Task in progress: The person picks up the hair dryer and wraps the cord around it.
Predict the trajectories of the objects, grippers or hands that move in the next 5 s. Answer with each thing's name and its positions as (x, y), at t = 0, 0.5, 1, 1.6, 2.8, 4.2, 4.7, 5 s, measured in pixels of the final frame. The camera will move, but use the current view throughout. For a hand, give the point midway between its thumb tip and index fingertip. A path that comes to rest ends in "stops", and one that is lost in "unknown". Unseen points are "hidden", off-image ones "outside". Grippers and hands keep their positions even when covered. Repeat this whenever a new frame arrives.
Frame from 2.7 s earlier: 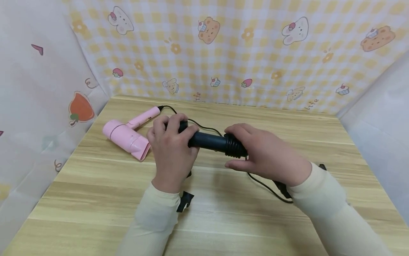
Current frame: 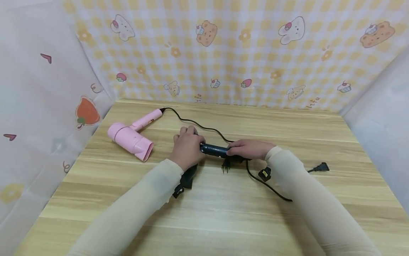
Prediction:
pink hair dryer with black cord: (133, 134) (133, 134) (133, 134) (139, 129) (164, 107) (190, 131) (195, 141) (193, 142)
left hand: (203, 150) (199, 145) (164, 128) (132, 128) (161, 110) (182, 128) (187, 136) (185, 137)
right hand: (224, 154) (226, 152) (242, 135) (214, 125) (222, 87) (241, 154) (239, 153) (244, 145)

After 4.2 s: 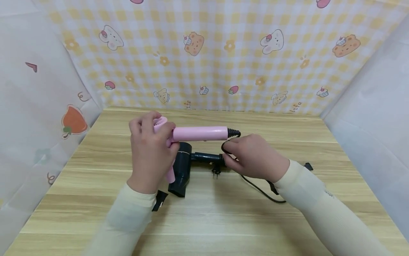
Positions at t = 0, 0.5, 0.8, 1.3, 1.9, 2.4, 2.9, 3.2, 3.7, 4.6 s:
pink hair dryer with black cord: (179, 134) (183, 143) (182, 143) (182, 142) (179, 139) stops
left hand: (172, 133) (177, 141) (175, 142) (175, 141) (172, 138) (171, 137) stops
right hand: (229, 156) (227, 155) (231, 147) (233, 129) (225, 143) (227, 154) (232, 157) (230, 155) (234, 158) (227, 161)

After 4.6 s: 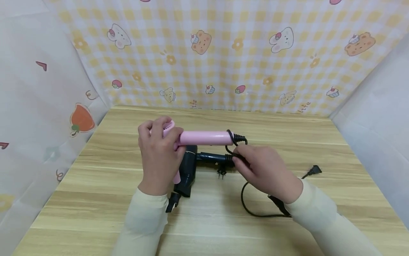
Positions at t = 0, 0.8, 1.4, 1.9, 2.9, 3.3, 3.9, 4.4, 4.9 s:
right hand: (234, 162) (241, 136) (238, 127) (229, 133) (225, 153) (229, 165) (237, 168) (239, 149) (237, 133)

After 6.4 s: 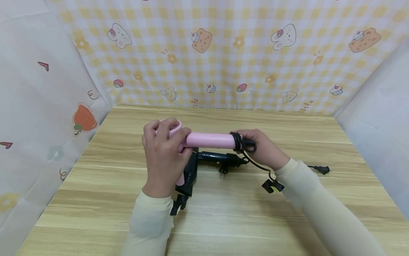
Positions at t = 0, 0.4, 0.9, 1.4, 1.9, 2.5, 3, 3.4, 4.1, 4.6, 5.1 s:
right hand: (230, 145) (231, 152) (230, 164) (236, 168) (240, 163) (244, 151) (242, 144) (239, 134) (238, 127) (232, 144) (227, 152)

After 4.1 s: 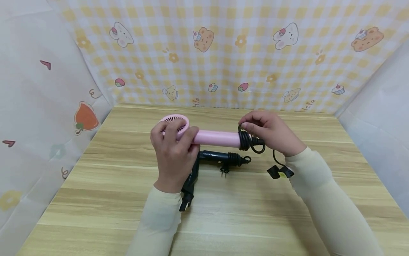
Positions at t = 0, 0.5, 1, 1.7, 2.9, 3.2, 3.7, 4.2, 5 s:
left hand: (193, 132) (189, 131) (186, 131) (187, 131) (190, 131) (189, 131) (191, 132) (189, 131) (184, 129)
right hand: (239, 126) (234, 143) (229, 151) (238, 165) (242, 138) (241, 130) (237, 124) (235, 120) (233, 143)

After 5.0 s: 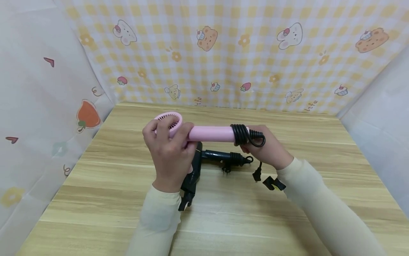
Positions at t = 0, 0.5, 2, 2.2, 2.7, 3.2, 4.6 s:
pink hair dryer with black cord: (195, 134) (195, 134) (202, 138) (203, 138) (203, 138) (200, 136) (199, 136)
left hand: (187, 129) (188, 128) (196, 132) stops
right hand: (236, 143) (231, 157) (241, 129) (240, 128) (235, 131) (234, 147) (235, 166)

